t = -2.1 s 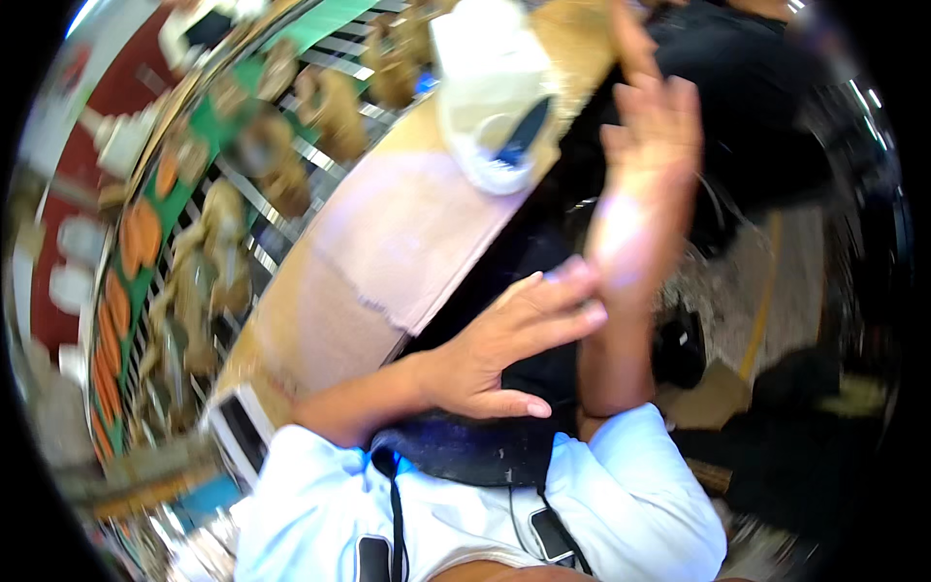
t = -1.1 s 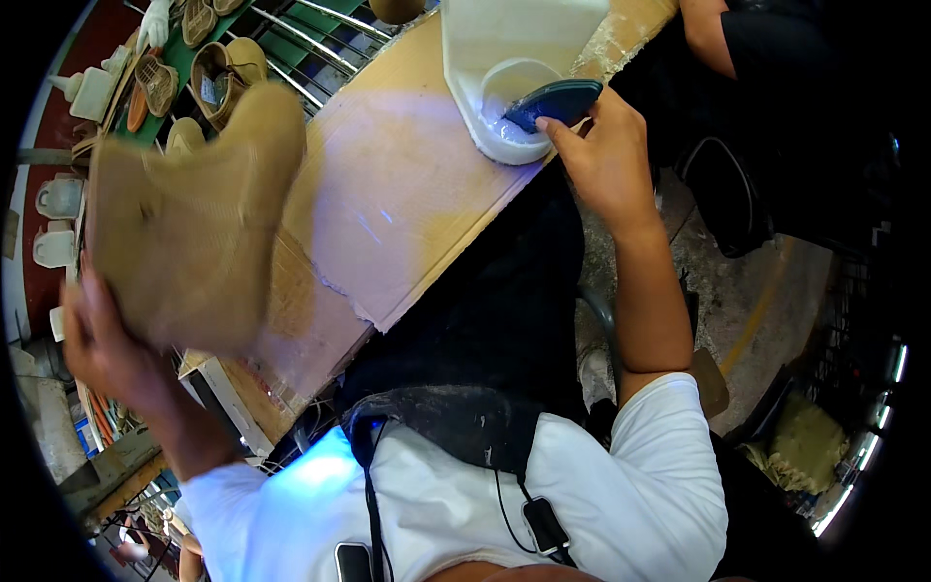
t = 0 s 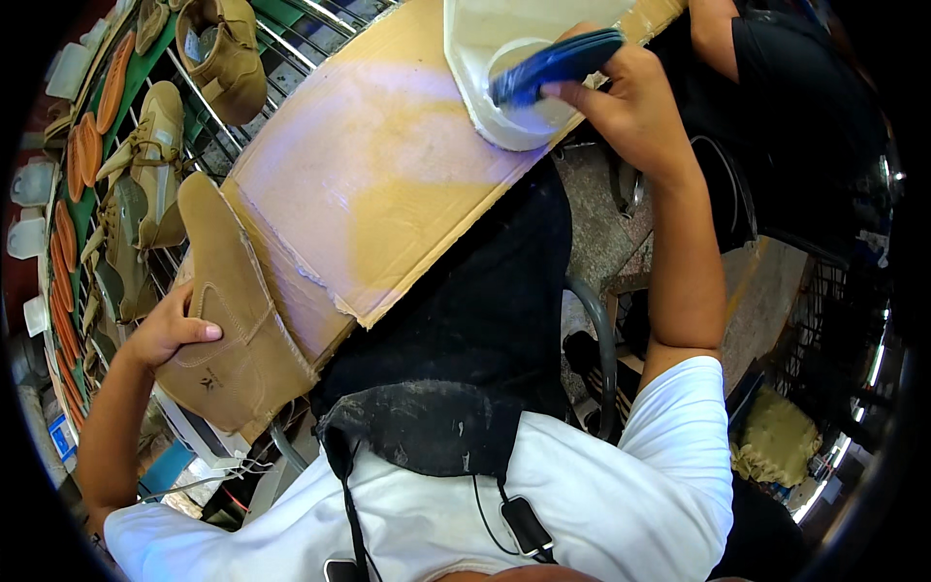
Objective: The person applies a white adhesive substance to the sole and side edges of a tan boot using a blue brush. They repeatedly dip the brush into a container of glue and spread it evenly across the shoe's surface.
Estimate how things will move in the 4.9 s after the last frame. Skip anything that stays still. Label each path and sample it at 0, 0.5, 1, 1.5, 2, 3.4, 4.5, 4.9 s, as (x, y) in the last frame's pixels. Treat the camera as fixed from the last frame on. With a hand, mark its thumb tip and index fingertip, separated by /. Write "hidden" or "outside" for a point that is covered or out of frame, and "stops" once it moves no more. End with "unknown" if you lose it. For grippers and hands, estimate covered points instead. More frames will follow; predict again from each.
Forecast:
blue glue brush: (556, 67) (529, 67) (508, 81) (550, 49) (565, 83) (386, 167) (396, 288) (404, 453)
tan zippered ankle boot: (233, 313) (166, 272) (294, 283) (320, 305) (311, 309) (297, 323) (286, 341) (296, 349)
left hand: (219, 336)/(235, 286) (130, 357)/(126, 295) (277, 261)/(245, 200) (297, 259)/(266, 210) (310, 272)/(275, 218) (308, 307)/(289, 290) (297, 311)/(277, 299) (303, 313)/(285, 290)
right hand: (554, 90)/(555, 71) (534, 90)/(530, 65) (515, 103)/(516, 80) (549, 69)/(571, 54) (555, 75)/(561, 62) (361, 171)/(366, 165) (357, 318)/(361, 275) (381, 500)/(367, 420)

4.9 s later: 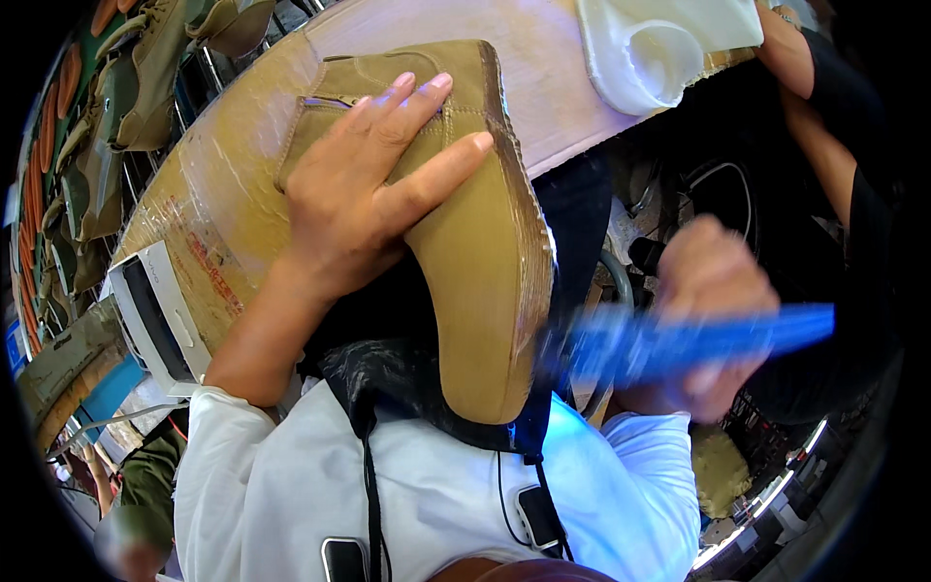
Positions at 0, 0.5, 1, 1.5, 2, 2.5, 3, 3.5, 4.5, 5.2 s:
blue glue brush: (684, 342) (694, 412) (715, 272) (773, 350) (808, 281) (730, 178) (715, 119) (682, 116) (645, 284) (613, 373)
tan zippered ankle boot: (458, 218) (476, 220) (493, 211) (540, 188) (550, 70) (279, 45) (415, 198) (445, 191) (422, 230) (368, 264)
left hand: (441, 183)/(483, 136) (435, 174)/(505, 111) (450, 166)/(501, 83) (449, 145)/(525, 49) (448, 117)/outside (274, 110)/(246, 35) (391, 222)/(384, 102) (444, 259)/(434, 109) (422, 275)/(410, 106) (329, 232)/(368, 124)
right hand: (684, 395)/(677, 297) (694, 460)/(693, 387) (738, 334)/(717, 247) (768, 441)/(786, 336) (795, 362)/(827, 256) (723, 178)/(721, 170) (704, 113)/(724, 105) (720, 128)/(692, 111) (642, 330)/(658, 268) (584, 406)/(619, 344)

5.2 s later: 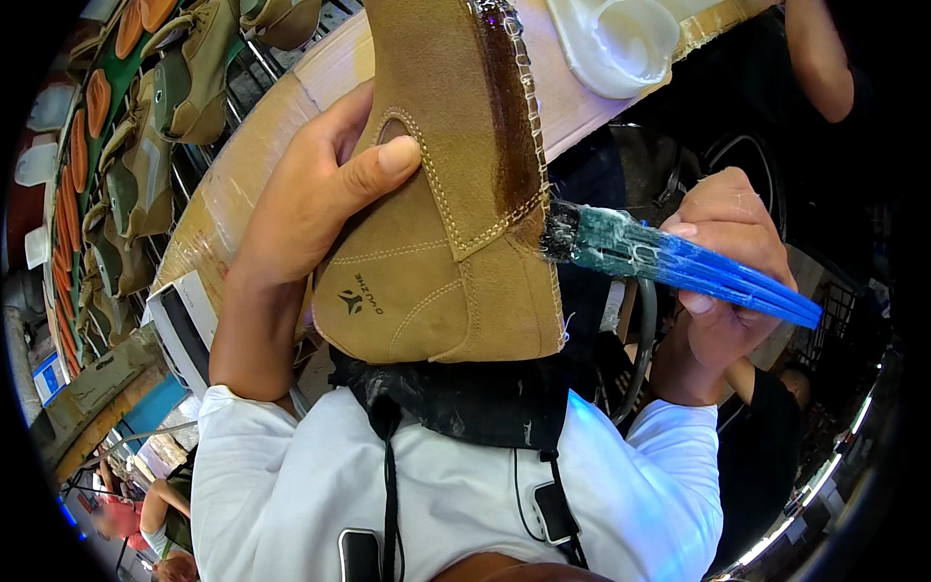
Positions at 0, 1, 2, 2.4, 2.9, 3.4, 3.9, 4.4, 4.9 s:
blue glue brush: (681, 263) (670, 119) (657, 320) (653, 349) (658, 361) (657, 205) (756, 168) (749, 136) (723, 97)
tan zippered ankle boot: (448, 196) (412, 195) (412, 207) (417, 216) (395, 225) (392, 204) outside outside outside
left hand: (424, 144)/(435, 89) (349, 115)/(388, 118) (287, 105)/(356, 89) (287, 120)/(356, 96) (325, 187)/(383, 169) (308, 204)/(356, 179) unknown
right hand: (661, 301)/(680, 237) (672, 120)/(671, 109) (652, 380)/(688, 279) (673, 367)/(712, 341) (694, 417)/(717, 326) (692, 253)/(678, 156) (766, 201)/(764, 176) (766, 153)/(757, 127) (735, 118)/(724, 88)

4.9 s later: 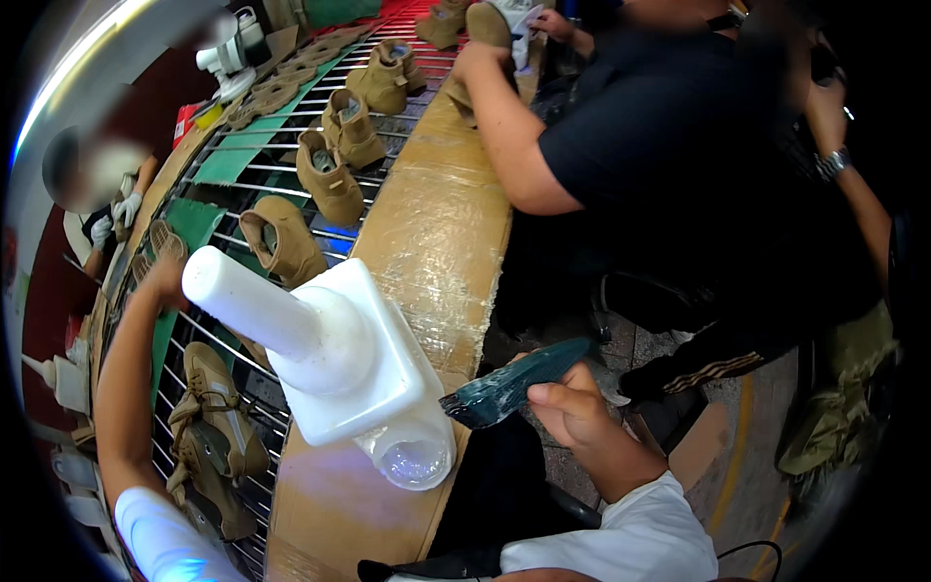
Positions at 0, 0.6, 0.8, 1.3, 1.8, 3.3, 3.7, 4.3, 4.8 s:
blue glue brush: (516, 383) (532, 418) (522, 419) (483, 425) (415, 448) outside (347, 541) outside outside
tan lace-up sneaker with pale stripes: (218, 407) (212, 414) (178, 443) outside outside outside outside outside outside
left hand: (192, 297)/(195, 273) (201, 410)/(193, 399) (145, 459)/(149, 441) outside outside outside outside stops
right hand: (535, 391)/(516, 367) (561, 426)/(542, 406) (550, 429)/(531, 413) (474, 436)/(477, 420) (421, 454)/(411, 446) outside/(377, 573) (341, 546)/(344, 536) outside outside

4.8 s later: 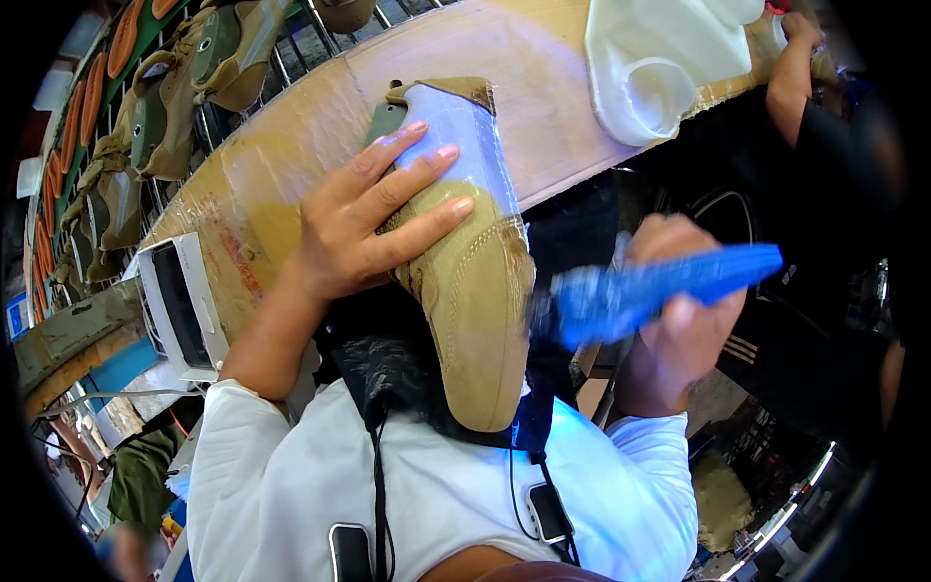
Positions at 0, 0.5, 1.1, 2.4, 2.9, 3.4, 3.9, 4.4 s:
blue glue brush: (652, 294) (689, 336) (634, 321) (772, 147) (730, 164) (675, 169) (729, 158) (693, 319)
tan lace-up sneaker with pale stripes: (460, 250) (487, 258) (496, 244) (498, 19) outside (404, 183) (436, 233) (431, 207)
left hand: (437, 221)/(466, 204) (445, 221)/(499, 198) (444, 203)/(481, 133) (439, 124)/outside (340, 109)/(324, 15) (360, 248)/(367, 100) (408, 340)/(412, 128) (391, 333)/(386, 100)
right hand: (660, 321)/(649, 263) (703, 363)/(695, 297) (636, 354)/(651, 319) (761, 211)/(787, 136) (722, 171)/(721, 154) (681, 165)/(672, 162) (768, 173)/(751, 128) (692, 362)/(703, 293)

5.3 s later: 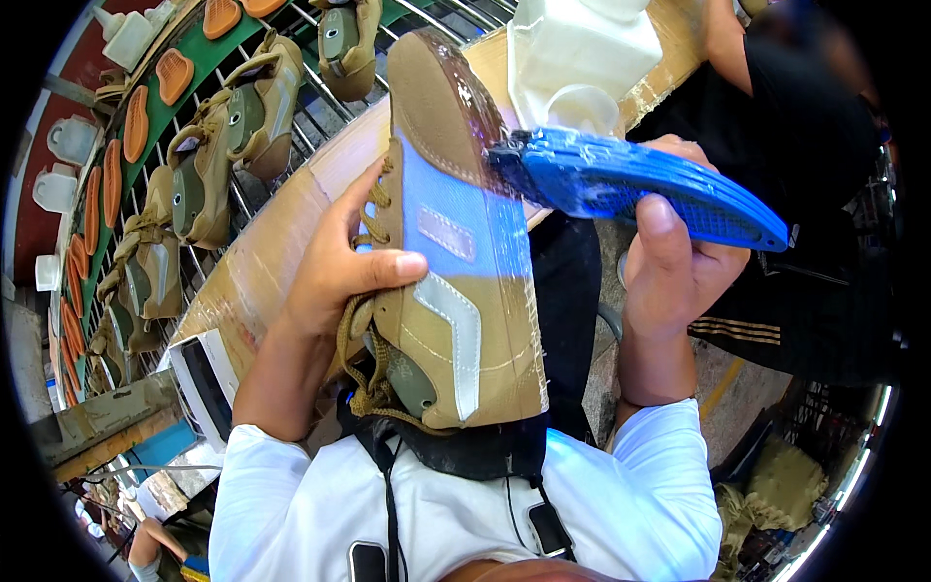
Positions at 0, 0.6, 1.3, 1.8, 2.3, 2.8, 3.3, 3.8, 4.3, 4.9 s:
blue glue brush: (640, 185) (655, 233) (573, 207) (595, 295) (616, 337) (546, 316) (556, 183) (639, 257) (698, 214) (660, 197)
tan lace-up sneaker with pale stripes: (458, 240) (409, 230) (395, 222) (378, 251) (336, 293) (327, 296) (320, 315) (290, 141) outside outside
left hand: (426, 258)/(418, 159) (353, 207)/(370, 158) (339, 179)/(356, 164) (294, 187)/(337, 181) (314, 239)/(365, 224) (416, 281)/(498, 285) (356, 284)/(425, 299) (236, 87)/(294, 82) outside (379, 49)/(329, 5)
right hand: (634, 209)/(637, 174) (656, 231)/(654, 213) (577, 212)/(574, 187) (596, 329)/(592, 264) (674, 407)/(626, 288) (589, 352)/(535, 259) (538, 230)/(538, 184) (638, 304)/(639, 250) (713, 226)/(712, 208) (678, 213)/(677, 190)

